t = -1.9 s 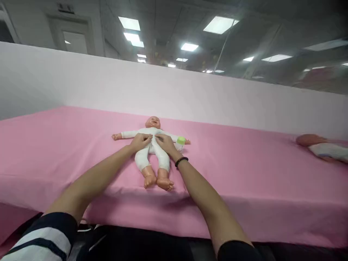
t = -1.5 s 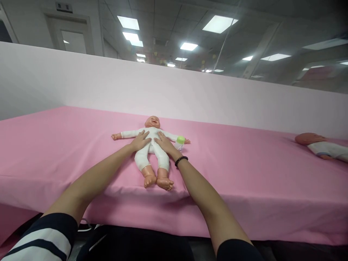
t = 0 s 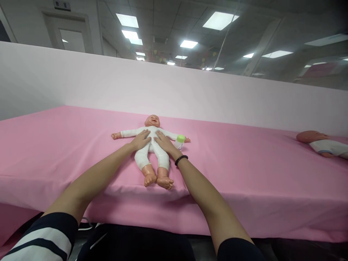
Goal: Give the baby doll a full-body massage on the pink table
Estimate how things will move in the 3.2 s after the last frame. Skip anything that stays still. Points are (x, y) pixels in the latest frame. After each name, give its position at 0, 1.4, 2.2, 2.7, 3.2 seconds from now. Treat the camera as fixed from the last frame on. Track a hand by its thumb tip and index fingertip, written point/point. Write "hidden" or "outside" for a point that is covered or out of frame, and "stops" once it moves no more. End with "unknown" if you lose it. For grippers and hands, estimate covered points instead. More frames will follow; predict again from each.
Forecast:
small clear bottle with green cap: (179, 142) (179, 142) (179, 142) (196, 143) (200, 144)
left hand: (150, 137)/(150, 132) (153, 140)/(155, 137) (148, 135)/(145, 139) (142, 131)/(142, 128) (138, 135)/(139, 130)
right hand: (154, 138)/(155, 132) (154, 138)/(150, 133) (163, 134)/(161, 138) (179, 136)/(177, 138) (168, 137)/(166, 133)

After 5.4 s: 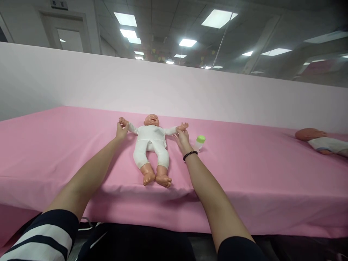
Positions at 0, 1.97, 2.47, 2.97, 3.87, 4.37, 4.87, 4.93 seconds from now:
left hand: (129, 125)/(128, 122) (134, 126)/(132, 123) (138, 127)/(136, 124) (136, 127)/(134, 125) (129, 124)/(128, 122) (140, 131)/(139, 126) (127, 125)/(125, 124) (134, 125)/(132, 122)
right hand: (176, 129)/(177, 126) (174, 130)/(175, 126) (169, 130)/(170, 124) (175, 130)/(176, 126) unknown

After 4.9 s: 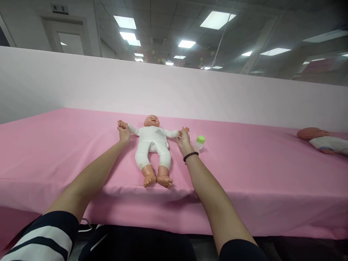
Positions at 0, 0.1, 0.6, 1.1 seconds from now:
left hand: (127, 126)/(125, 125) (134, 126)/(132, 124) (138, 129)/(136, 124) (125, 124)/(123, 124)
right hand: (180, 131)/(181, 129) (176, 129)/(178, 127) (167, 129)/(168, 124) (181, 131)/(182, 133)

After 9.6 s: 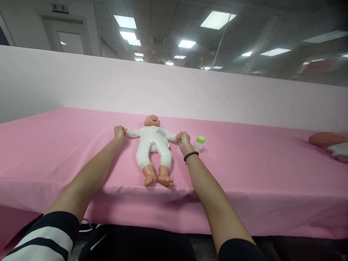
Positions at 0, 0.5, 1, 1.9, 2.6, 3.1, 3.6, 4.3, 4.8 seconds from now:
baby doll in white outfit: (153, 141) (153, 141) (153, 141) (153, 141) (153, 141) (153, 141) (153, 140) (153, 143) (152, 150)
left hand: (124, 126)/(120, 129) (124, 127)/(120, 130) (126, 132)/(117, 128) (124, 129)/(118, 127) (132, 127)/(132, 122) (131, 126)/(132, 122) (129, 124)/(127, 120) (132, 117)/(130, 119) (135, 127)/(134, 126)
right hand: (181, 134)/(181, 132) (181, 134)/(181, 132) (178, 134)/(183, 133) (178, 130)/(182, 125) (173, 132)/(174, 124) (180, 130)/(180, 126) (183, 127)/(183, 130) (179, 123)/(179, 124) (168, 130)/(167, 129)

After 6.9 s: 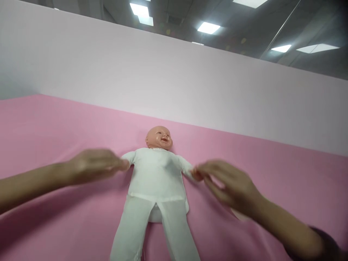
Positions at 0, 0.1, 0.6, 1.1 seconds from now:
baby doll in white outfit: (157, 194) (157, 194) (158, 197) (154, 187)
left hand: (118, 168)/(126, 165) (127, 137)/(127, 134) (109, 190)/(124, 198) (132, 141)/(131, 139)
right hand: (205, 176)/(193, 174) (197, 144)/(192, 143) (211, 229)/(191, 224) (184, 150)/(181, 148)

